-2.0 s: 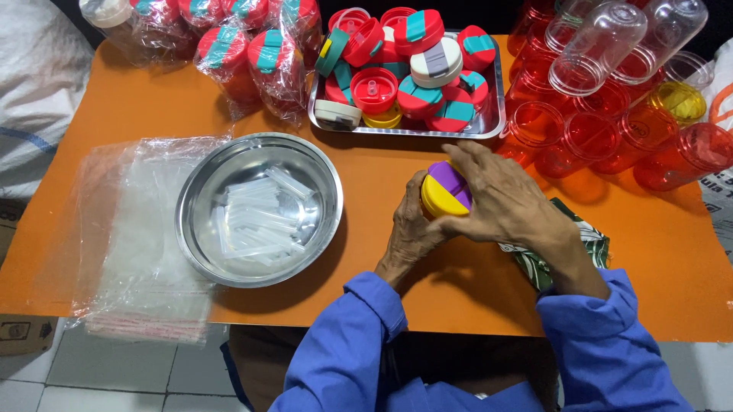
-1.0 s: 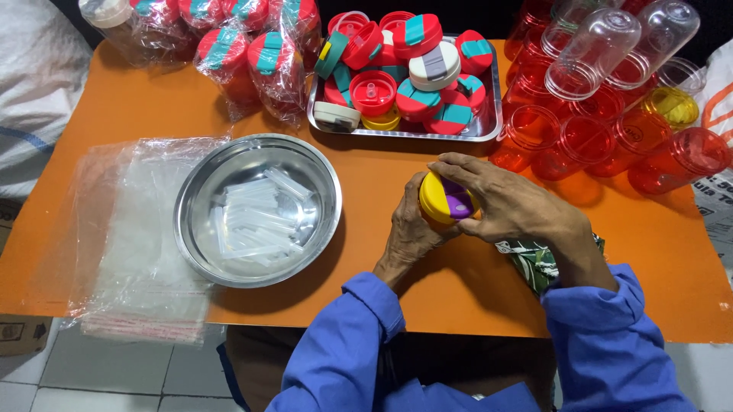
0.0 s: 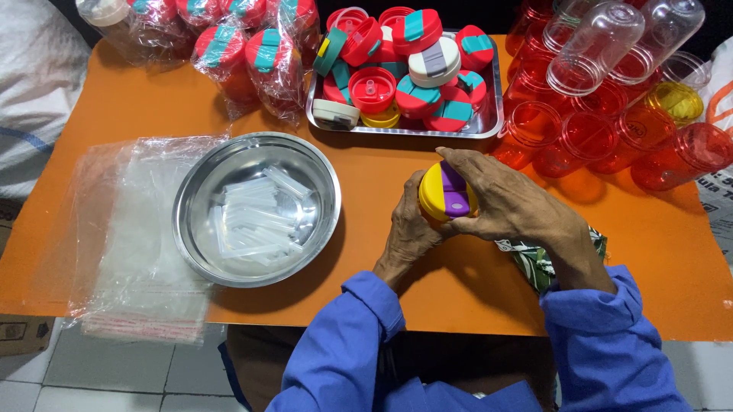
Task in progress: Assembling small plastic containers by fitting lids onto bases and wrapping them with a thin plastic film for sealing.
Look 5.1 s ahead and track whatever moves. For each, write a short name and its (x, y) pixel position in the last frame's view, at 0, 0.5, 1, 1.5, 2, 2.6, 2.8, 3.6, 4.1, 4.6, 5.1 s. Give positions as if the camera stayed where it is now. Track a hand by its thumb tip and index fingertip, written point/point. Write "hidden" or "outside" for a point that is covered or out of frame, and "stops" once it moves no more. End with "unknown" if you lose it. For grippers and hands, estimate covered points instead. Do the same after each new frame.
yellow tumbler with yellow and purple lid: (447, 193) (445, 193) (450, 195) (450, 194) (445, 177) (447, 167) (447, 165) (448, 164) (434, 165) stops
left hand: (471, 218)/(426, 172) (469, 218)/(427, 171) (465, 222)/(429, 175) (440, 222)/(434, 177) (433, 216)/(414, 176) (427, 213)/(414, 175) (428, 210)/(416, 174) (431, 217)/(419, 176) (418, 252)/(418, 237) (217, 307)/(212, 295) (156, 283)/(131, 265)
right hand: (446, 230)/(434, 147) (440, 231)/(436, 143) (441, 230)/(466, 147) (433, 226)/(460, 179) (433, 207)/(447, 173) (434, 197)/(464, 174) (437, 194)/(464, 184) (443, 196)/(459, 185) (428, 228)/(441, 210) (288, 273)/(291, 264) (184, 296)/(168, 287)

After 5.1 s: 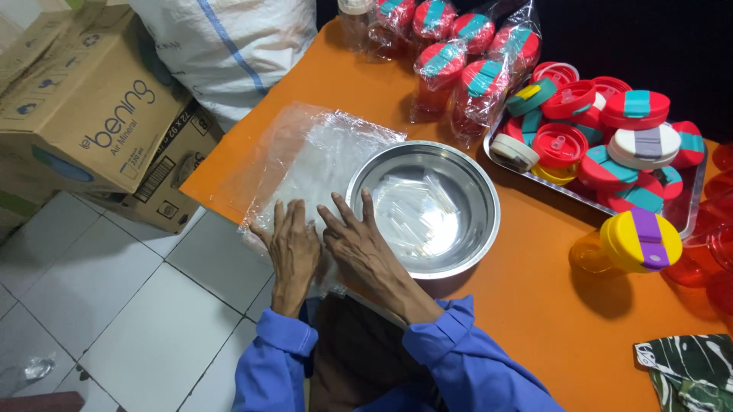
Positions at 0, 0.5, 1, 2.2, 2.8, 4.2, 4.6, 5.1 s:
clear plastic bag: (315, 189) (320, 190) (432, 229) (539, 300) (542, 294) (564, 305) (562, 307) (589, 328)
left hand: (313, 226)/(304, 202) (309, 210)/(313, 207) (401, 224)/(410, 218) (512, 223)/(510, 228) (490, 214)/(490, 216) (506, 221)/(511, 225) (520, 231)/(518, 227) (555, 285)/(549, 247)
right hand: (333, 247)/(327, 234) (350, 207)/(351, 178) (473, 234)/(470, 226) (626, 309)/(609, 315) (638, 311)/(621, 313) (666, 327)/(654, 323) (653, 329)/(644, 326) (708, 362)/outside

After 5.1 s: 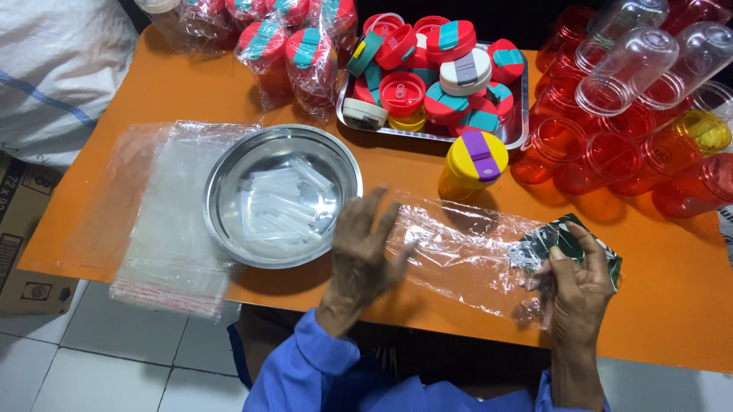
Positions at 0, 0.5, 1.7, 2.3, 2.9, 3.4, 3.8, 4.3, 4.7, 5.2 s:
clear plastic bag: (470, 257) (435, 265) (449, 279) (435, 296) (426, 292) (424, 289) (417, 288) (412, 294) stops
left hand: (417, 234)/(397, 203) (476, 294)/(471, 266) (415, 219)/(416, 220) (432, 233)/(427, 225) (402, 210)/(405, 210) (401, 209)/(406, 209) (408, 215)/(411, 211) (407, 213)/(403, 216) (412, 209)/(408, 214) (410, 204)/(406, 212)
right hand: (553, 251)/(571, 224) (512, 241)/(498, 239) (487, 220)/(482, 219) (426, 257)/(436, 231) (435, 257)/(431, 264) (451, 269)/(428, 277) (425, 283)/(418, 268) (424, 286)/(426, 261) (437, 275)/(432, 262) (422, 277)/(421, 248)

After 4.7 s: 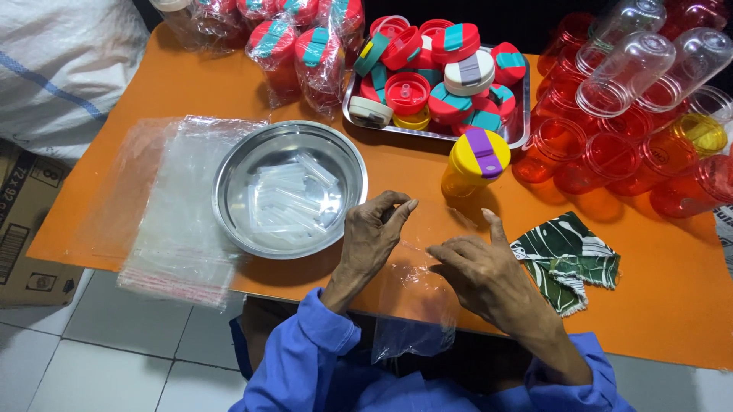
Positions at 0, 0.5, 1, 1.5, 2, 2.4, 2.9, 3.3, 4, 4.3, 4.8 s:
yellow tumbler with yellow and purple lid: (475, 161) (475, 161) (475, 161) (473, 163) (500, 149) (489, 148) (455, 183) (446, 192) (456, 183) (454, 185) (452, 192)
clear plastic bag: (416, 288) (418, 288) (403, 254) (415, 252) (413, 254) (421, 251) (419, 256) (404, 257) (409, 258) (412, 253) (418, 253)
left hand: (414, 203)/(411, 208) (412, 199)/(409, 206) (405, 162)/(406, 166) (406, 164)/(405, 169) (407, 169)/(406, 173) (413, 169)/(414, 170) (416, 166)/(419, 170) (425, 166)/(424, 167) (443, 234)/(445, 166) (443, 211)/(444, 159) (450, 240)/(444, 155)
right hand: (437, 267)/(433, 255) (423, 269)/(422, 241) (413, 234)/(416, 203) (457, 186)/(488, 129) (480, 166)/(525, 112) (487, 190)/(530, 90) (454, 218)/(466, 136) (446, 225)/(452, 142) (454, 213)/(463, 134) (449, 221)/(460, 136) (452, 234)/(449, 148)

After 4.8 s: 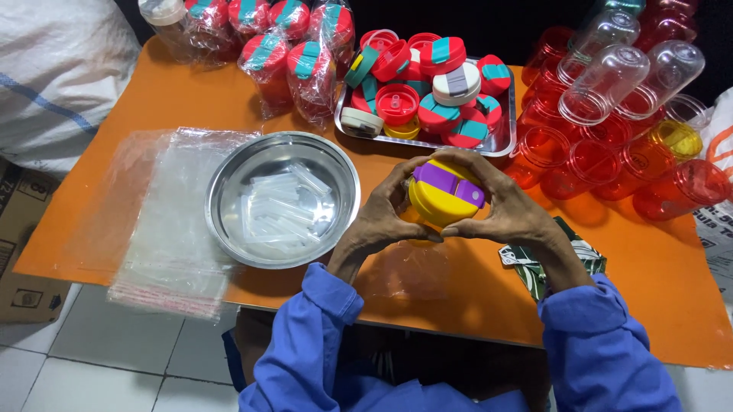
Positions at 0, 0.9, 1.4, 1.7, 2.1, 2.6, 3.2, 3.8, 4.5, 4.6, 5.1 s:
yellow tumbler with yellow and purple lid: (441, 197) (428, 204) (428, 204) (434, 200) (448, 189) (441, 187) (442, 178) (436, 185) (436, 188) (435, 190) (433, 193)
clear plastic bag: (410, 257) (409, 259) (413, 259) (413, 260) (428, 247) (425, 231) (430, 224) (427, 217) (421, 211) stops
left hand: (441, 244)/(433, 161) (431, 238)/(423, 171) (429, 238)/(413, 165) (432, 231)/(415, 155) (435, 249)/(424, 165) (444, 229)/(424, 160) (443, 223)/(433, 176) (438, 223)/(423, 160) (438, 222)/(418, 170) stops
right hand: (441, 238)/(436, 154) (464, 189)/(453, 163) (443, 252)/(435, 163) (425, 235)/(425, 169) (437, 218)/(448, 143) (428, 218)/(444, 139) (424, 205)/(445, 135) (424, 209)/(436, 151) (425, 211)/(436, 156) (422, 214)/(433, 160) (420, 218)/(432, 165)

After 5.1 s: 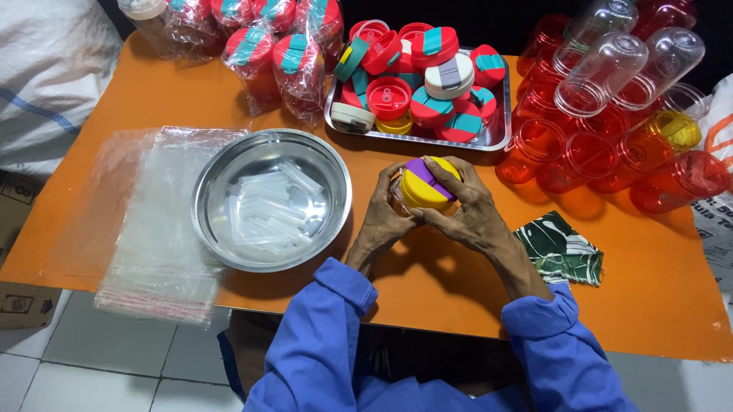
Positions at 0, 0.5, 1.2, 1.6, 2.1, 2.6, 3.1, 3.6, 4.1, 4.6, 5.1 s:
clear plastic bag: (410, 206) (409, 208) (426, 212) (429, 213) (428, 215) (429, 214) (428, 215) (419, 209) (423, 209) (418, 214) (417, 217)
left hand: (430, 214)/(408, 163) (434, 219)/(404, 162) (435, 217)/(403, 164) (438, 217)/(407, 166) (436, 215)/(406, 167) (439, 216)/(406, 166) (444, 212)/(408, 165) (441, 218)/(402, 163) (408, 217)/(395, 169) (404, 201)/(403, 200) (391, 189)/(393, 191)
right hand: (414, 214)/(426, 159) (418, 220)/(445, 145) (459, 184)/(456, 180) (470, 173)/(468, 174) (466, 183)/(462, 189) (465, 187)/(464, 196) (475, 185)/(468, 191) (421, 216)/(442, 156) (427, 211)/(439, 155) (420, 216)/(432, 159) (425, 223)/(427, 167)

